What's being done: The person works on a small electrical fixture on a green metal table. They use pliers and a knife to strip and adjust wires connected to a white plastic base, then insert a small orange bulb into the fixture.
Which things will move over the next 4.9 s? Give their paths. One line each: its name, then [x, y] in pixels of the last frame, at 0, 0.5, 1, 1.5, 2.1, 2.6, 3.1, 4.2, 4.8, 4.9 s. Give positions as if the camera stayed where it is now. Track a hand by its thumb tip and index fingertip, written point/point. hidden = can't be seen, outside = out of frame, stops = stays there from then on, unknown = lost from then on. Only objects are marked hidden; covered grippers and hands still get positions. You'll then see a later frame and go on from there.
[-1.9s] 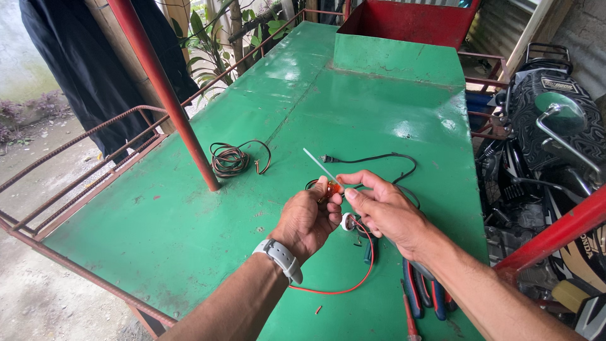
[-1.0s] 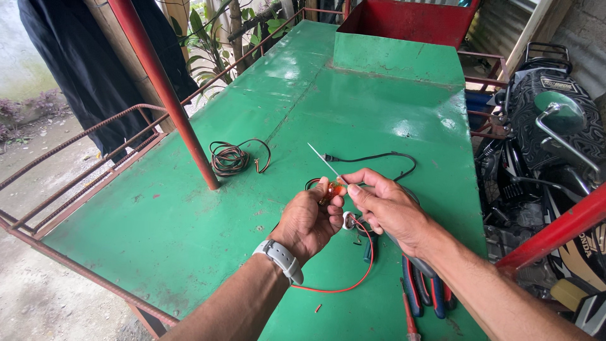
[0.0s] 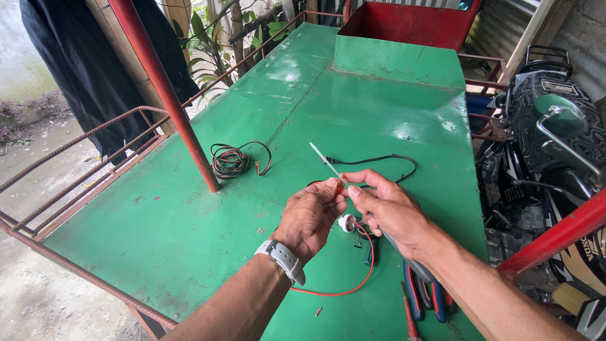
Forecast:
left hand: [331, 179]/[338, 182] [334, 179]/[337, 179] [336, 182]/[335, 177] [335, 180]/[334, 177] [337, 181]/[338, 180] [339, 183]/[335, 177] [339, 182]/[337, 177] [342, 188]/[334, 178] stops
right hand: [352, 190]/[342, 181] [350, 195]/[341, 182] [351, 189]/[341, 179] [352, 192]/[342, 180] [355, 187]/[345, 180] [356, 188]/[344, 179] [356, 189]/[344, 180] [356, 188]/[344, 181] [367, 182]/[352, 180] [368, 182]/[351, 179]

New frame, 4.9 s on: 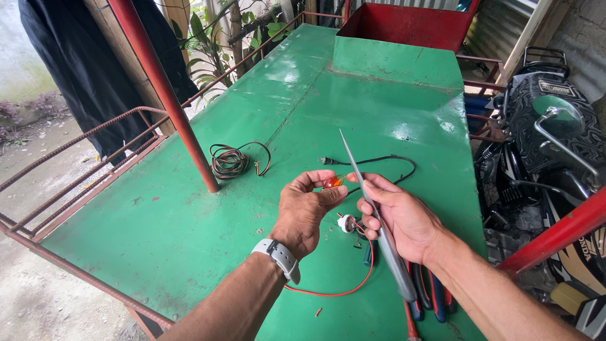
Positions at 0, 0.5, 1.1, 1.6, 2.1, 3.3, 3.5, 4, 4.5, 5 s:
gray-handled knife: [373, 206] [367, 205] [365, 204] [365, 204] [371, 204] [375, 190] stops
left hand: [343, 187]/[332, 174] [336, 178]/[334, 170] [331, 175]/[333, 169] [332, 176]/[333, 170] [333, 176]/[335, 171] [341, 174]/[349, 175] stops
right hand: [367, 183]/[350, 180] [358, 187]/[346, 177] [353, 188]/[341, 174] [353, 188]/[341, 177] [362, 177]/[344, 177] [355, 177]/[375, 193] stops

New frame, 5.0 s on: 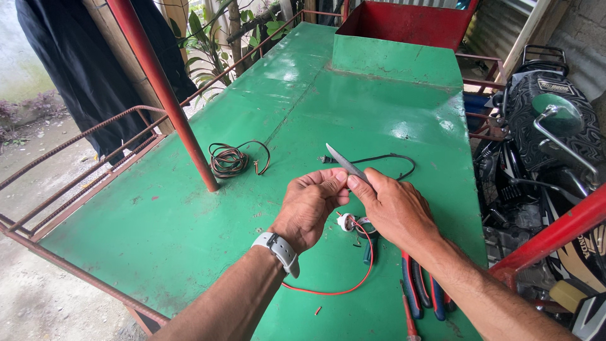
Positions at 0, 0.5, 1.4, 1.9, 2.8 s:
right hand: [353, 178]/[374, 196] [352, 178]/[373, 196] [355, 178]/[373, 198] [363, 175]/[359, 193] [355, 179]/[368, 195]

